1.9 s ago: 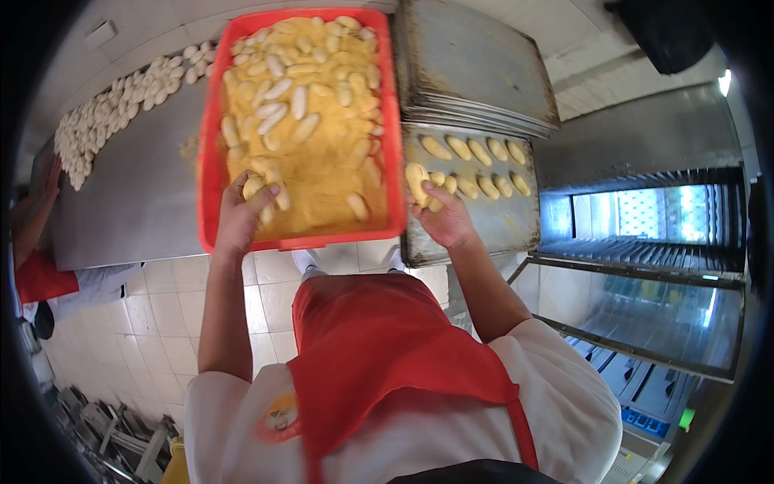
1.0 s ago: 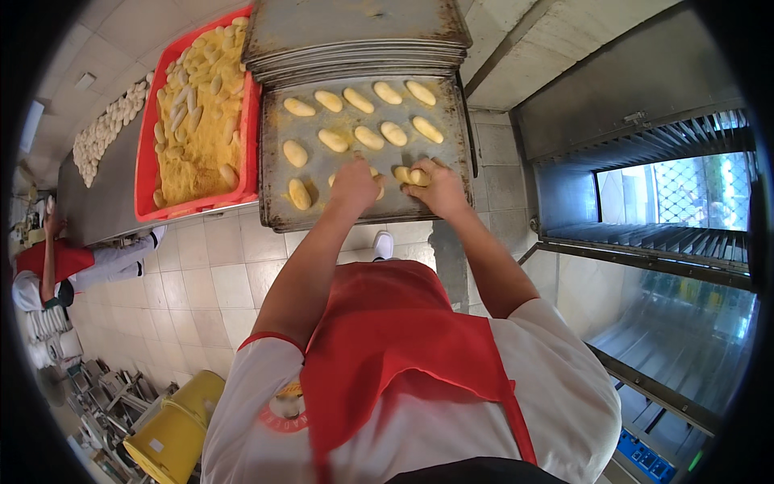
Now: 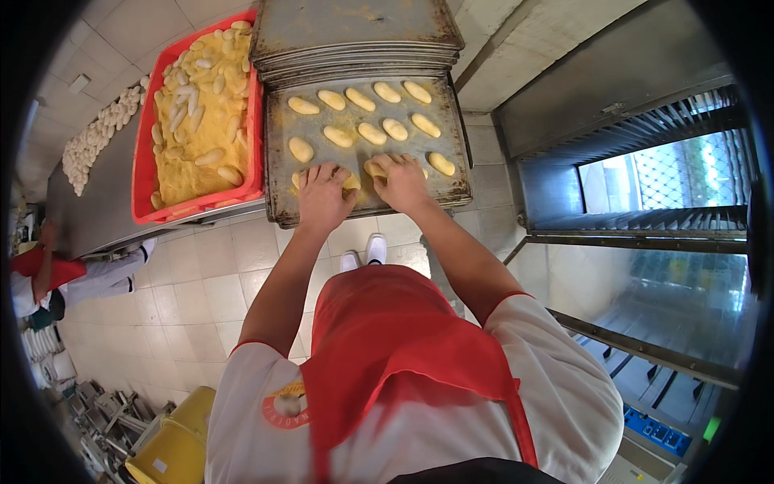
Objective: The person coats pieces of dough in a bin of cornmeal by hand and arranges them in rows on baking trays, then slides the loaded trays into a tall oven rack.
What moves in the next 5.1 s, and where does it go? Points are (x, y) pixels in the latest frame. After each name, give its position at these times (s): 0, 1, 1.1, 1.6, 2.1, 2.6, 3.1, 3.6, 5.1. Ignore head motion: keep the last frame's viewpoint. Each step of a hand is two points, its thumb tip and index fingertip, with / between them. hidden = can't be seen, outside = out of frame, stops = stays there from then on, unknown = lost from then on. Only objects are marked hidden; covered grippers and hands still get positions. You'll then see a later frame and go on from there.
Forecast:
metal baking tray: (365, 148) (369, 144) (392, 150) (620, 163) (707, 162) (709, 153) (716, 159) hidden hidden
left hand: (350, 193)/(343, 171) (288, 213)/(287, 195) (308, 225)/(303, 202) (558, 149)/(547, 119) (674, 65)/(678, 73) (675, 78)/(677, 93) (570, 173)/(566, 177) (418, 188)/(410, 180) (188, 175)/(185, 155)
right hand: (374, 182)/(379, 165) (473, 171)/(469, 161) (492, 179)/(485, 169) (645, 227)/(642, 205) (721, 216)/(721, 206) (717, 185)/(716, 188) (672, 164)/(668, 161) (564, 224)/(561, 223) (207, 165)/(206, 135)

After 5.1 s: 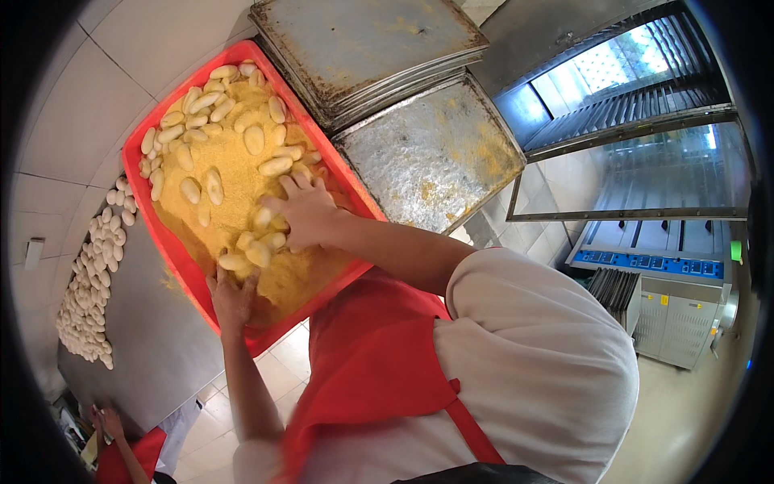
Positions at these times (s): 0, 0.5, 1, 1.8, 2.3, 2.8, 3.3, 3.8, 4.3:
handful of coated dough pieces: hidden (236, 269) (252, 248) (212, 264) (372, 141) (396, 127) (421, 117) (402, 132) (401, 128)
handful of coated dough pieces: hidden hidden (292, 215) (306, 240) (399, 120) (427, 106) (455, 95) (438, 102) (441, 101)
left hand: (253, 271)/(230, 251) (244, 270)/(234, 253) (270, 255)/(250, 247) (202, 256)/(199, 248) (377, 139)/(354, 138) (412, 120)/(398, 116) (438, 113)/(423, 105) (419, 131)/(399, 116) (228, 290)/(219, 281)
right hand: (280, 246)/(255, 215) (276, 220)/(262, 209) (287, 219)/(283, 200) (312, 253)/(309, 225) (401, 132)/(393, 112) (433, 116)/(426, 102) (453, 106)/(457, 95) (432, 116)/(427, 106) (420, 119)/(415, 108)

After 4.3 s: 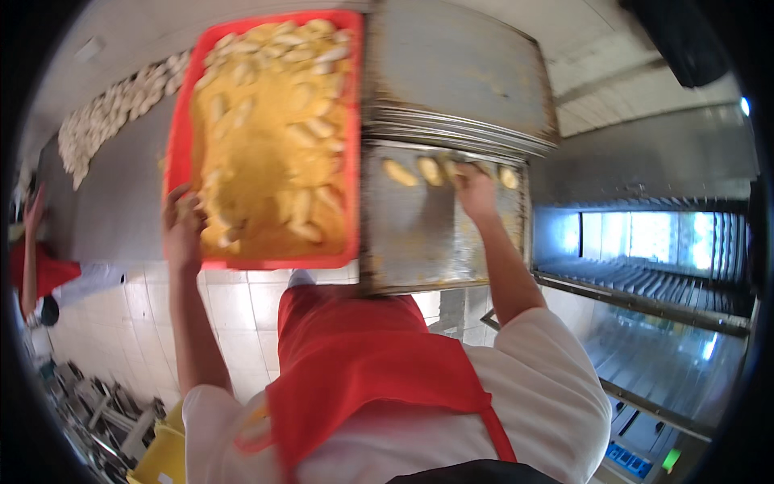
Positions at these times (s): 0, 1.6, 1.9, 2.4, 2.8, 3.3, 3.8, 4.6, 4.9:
handful of coated dough pieces: hidden (255, 186) (235, 228) (371, 221) (398, 205) (441, 209) (471, 213) hidden hidden
handful of coated dough pieces: hidden (298, 190) (281, 202) (464, 197) (462, 207) (480, 209) (504, 205) hidden hidden
left hand: (196, 196)/(197, 185) (262, 197)/(248, 183) (236, 237)/(229, 223) (385, 226)/(378, 200) (415, 204)/(398, 193) (458, 215)/(439, 204) (480, 217)/(473, 203) (260, 210)/(252, 190) (236, 216)/(230, 201)
right hand: (455, 177)/(458, 165) (292, 201)/(297, 185) (279, 212)/(285, 194) (450, 207)/(458, 194) (455, 219)/(453, 199) (476, 222)/(480, 205) (493, 218)/(499, 197) (388, 218)/(385, 203) (306, 203)/(303, 189)

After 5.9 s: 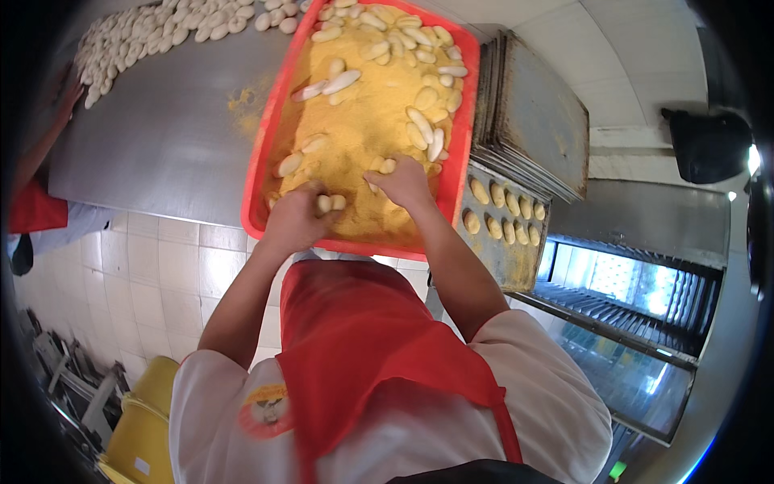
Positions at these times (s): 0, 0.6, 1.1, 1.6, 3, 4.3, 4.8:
metal baking tray: (502, 232) (502, 232) (502, 232) (502, 232) (476, 223) (656, 302) (659, 297)
handful of coated dough pieces: (330, 202) (459, 266) (483, 264) (506, 264) hidden hidden hidden
handful of coated dough pieces: (382, 169) (495, 255) (516, 263) (525, 263) hidden hidden hidden
left hand: (335, 208)/(327, 192) (468, 263)/(463, 256) (491, 266)/(480, 257) (509, 272)/(506, 259) (423, 282)/(424, 260) (663, 238)/(663, 242) (665, 263)/(664, 267)
right hand: (375, 176)/(391, 164) (490, 261)/(485, 243) (509, 270)/(508, 252) (519, 270)/(525, 259) (522, 272)/(520, 268) (646, 343)/(649, 337) (652, 328)/(650, 322)

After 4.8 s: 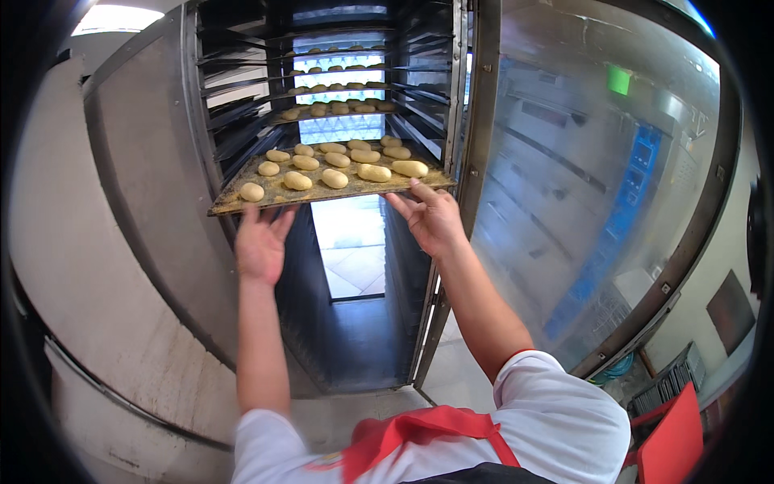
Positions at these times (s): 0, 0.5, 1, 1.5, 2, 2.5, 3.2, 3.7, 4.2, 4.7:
metal baking tray: (333, 173) (331, 134) hidden hidden hidden hidden hidden hidden hidden hidden
left hand: (241, 202)/(259, 188) (308, 155)/(306, 164) (409, 416)/(398, 411) unknown
right hand: (415, 176)/(402, 178) (466, 308)/(457, 300) (456, 373)/(448, 370) outside unknown

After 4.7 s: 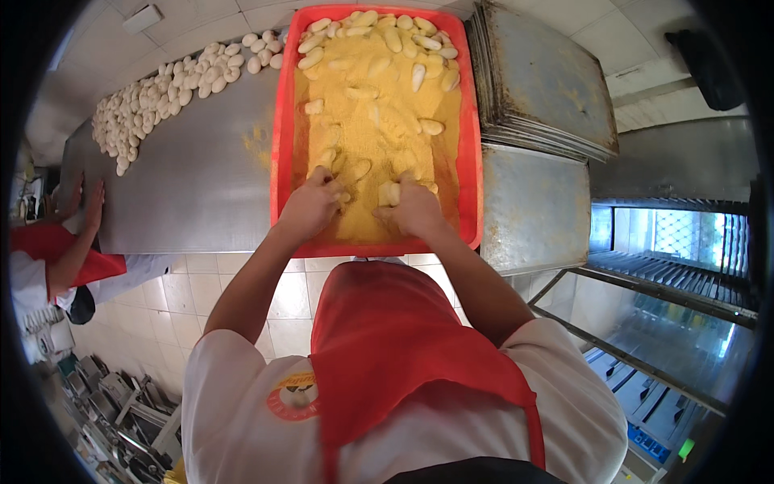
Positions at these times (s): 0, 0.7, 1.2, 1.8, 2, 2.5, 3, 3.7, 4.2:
handful of coated dough pieces: (333, 188) (362, 162) (493, 164) (538, 162) (545, 168) (451, 191) (323, 200) (338, 154) (310, 137)
handful of coated dough pieces: (392, 192) (529, 205) (527, 165) (559, 174) (575, 171) (580, 180) stops
handful of coated dough pieces: hidden hidden hidden hidden hidden hidden hidden (426, 163) (417, 120)
left hand: (342, 199)/(344, 187) (376, 167)/(371, 154) (498, 160)/(486, 153) (546, 175)/(543, 163) (551, 178)/(546, 171) (453, 164)/(449, 158) (337, 174)/(333, 164) (359, 166)/(342, 149) (334, 140)/(320, 135)
right hand: (386, 201)/(404, 179) (524, 197)/(521, 185) (520, 170)/(520, 156) (553, 176)/(553, 164) (564, 176)/(567, 161) (568, 181)/(572, 169) (506, 172)/(509, 160) (430, 176)/(415, 154) (398, 132)/(411, 109)

